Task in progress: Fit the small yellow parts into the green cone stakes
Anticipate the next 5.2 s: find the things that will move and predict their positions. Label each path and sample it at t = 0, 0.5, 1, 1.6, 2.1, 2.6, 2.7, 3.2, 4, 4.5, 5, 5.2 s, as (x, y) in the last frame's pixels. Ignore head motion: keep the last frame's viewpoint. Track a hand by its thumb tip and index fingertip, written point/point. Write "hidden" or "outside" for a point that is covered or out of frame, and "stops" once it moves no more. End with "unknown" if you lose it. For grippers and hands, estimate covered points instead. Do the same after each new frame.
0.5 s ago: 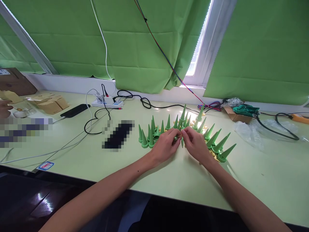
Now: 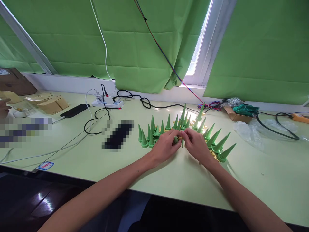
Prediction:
right hand: (182, 131)/(185, 140) (181, 131)/(190, 142) (182, 131)/(187, 140) (181, 131)/(188, 142) (181, 132)/(188, 141) (181, 132)/(188, 141) (181, 132)/(188, 141) (181, 132)/(188, 142) (181, 132)/(188, 143) (181, 132)/(188, 146) (179, 132)/(187, 147) (181, 130)/(189, 144)

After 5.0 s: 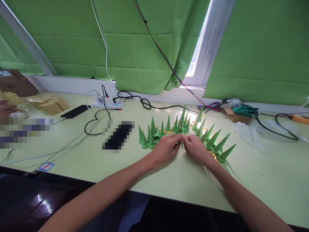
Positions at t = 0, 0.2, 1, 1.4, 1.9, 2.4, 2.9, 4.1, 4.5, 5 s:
green cone stake: (178, 142) (175, 140) (177, 135) (184, 132) (186, 130) (188, 114) (183, 113) stops
left hand: (179, 142)/(183, 144) (180, 141)/(181, 142) (177, 144)/(179, 139) (177, 143)/(176, 142) (184, 153)/(181, 158) (184, 154)/(180, 159) (185, 154)/(182, 159) (186, 157)/(181, 162) (184, 157)/(184, 160) (184, 157)/(191, 145)
right hand: (179, 133)/(187, 148) (181, 130)/(189, 144) (177, 139)/(179, 142) (185, 132)/(188, 137) (187, 131)/(187, 134) (186, 114)/(189, 119) (181, 111)/(184, 115) (180, 117)/(183, 115) (163, 124)/(163, 125) (143, 133)/(149, 133)

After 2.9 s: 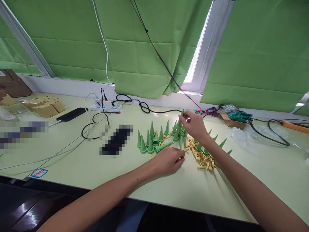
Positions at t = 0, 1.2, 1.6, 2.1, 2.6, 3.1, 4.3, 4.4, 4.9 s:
green cone stake: (222, 144) (222, 144) (222, 144) (222, 144) (222, 144) (222, 144) (222, 144) (223, 149) (231, 129)
left hand: (183, 159)/(180, 164) (185, 163)/(180, 168) (183, 162)/(183, 165) (183, 162)/(189, 149) (181, 161)/(186, 153) (180, 161)/(187, 152) (183, 162)/(179, 167) stops
right hand: (180, 116)/(182, 120) (179, 122)/(182, 120) (162, 128)/(163, 130) (142, 138)/(148, 137) (151, 138)/(153, 142) (149, 138)/(150, 139) (224, 143)/(217, 140) (225, 143)/(217, 140) (230, 120)/(225, 118)

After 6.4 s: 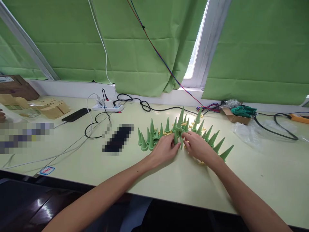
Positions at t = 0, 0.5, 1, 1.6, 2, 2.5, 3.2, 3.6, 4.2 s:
left hand: (180, 143)/(175, 147) (179, 144)/(175, 147) (177, 144)/(177, 145) (178, 144)/(177, 145) (177, 143)/(176, 144) (178, 142)/(176, 143) (177, 140)/(176, 142) (176, 139)/(174, 142) (177, 137)/(176, 139)
right hand: (186, 141)/(184, 143) (187, 146)/(187, 149) (185, 144)/(186, 149) (182, 138)/(181, 143) (181, 138)/(181, 143) (182, 137)/(177, 140) (181, 136)/(177, 138) stops

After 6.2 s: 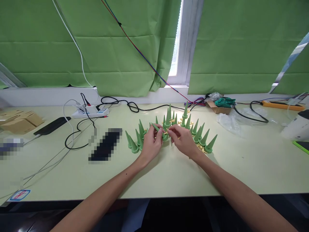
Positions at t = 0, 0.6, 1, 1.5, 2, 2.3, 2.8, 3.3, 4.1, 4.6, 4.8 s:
right hand: (168, 130)/(169, 135) (168, 130)/(169, 136) (168, 131)/(169, 136) (168, 131)/(170, 137) (168, 131)/(171, 138) (168, 131)/(172, 138) (168, 132)/(174, 139) (167, 132)/(172, 139) (169, 131)/(176, 141) (167, 134)/(172, 141) (168, 134)/(172, 141)

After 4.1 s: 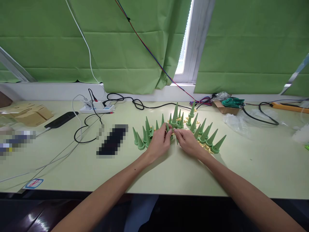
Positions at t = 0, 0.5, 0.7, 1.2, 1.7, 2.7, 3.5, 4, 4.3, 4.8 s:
green cone stake: (168, 128) (167, 128) (167, 127) (169, 129) (169, 128) (175, 130) (175, 133) (175, 130) (176, 128) (173, 129)
small yellow part: hidden (173, 132) (173, 132) hidden hidden (178, 127) (178, 129) (180, 131) (180, 128) hidden
left hand: (172, 130)/(172, 131) (170, 129)/(171, 130) (170, 129)/(171, 130) (173, 130)/(174, 132) (173, 130)/(173, 132) (171, 125)/(170, 141) (178, 131)/(170, 142) (178, 134)/(170, 141) (178, 133)/(173, 134) (170, 123)/(174, 140)
right hand: (174, 129)/(181, 139) (172, 132)/(177, 139) (173, 132)/(177, 139) (175, 128)/(179, 142) (175, 128)/(179, 139) (180, 124)/(183, 135) stops

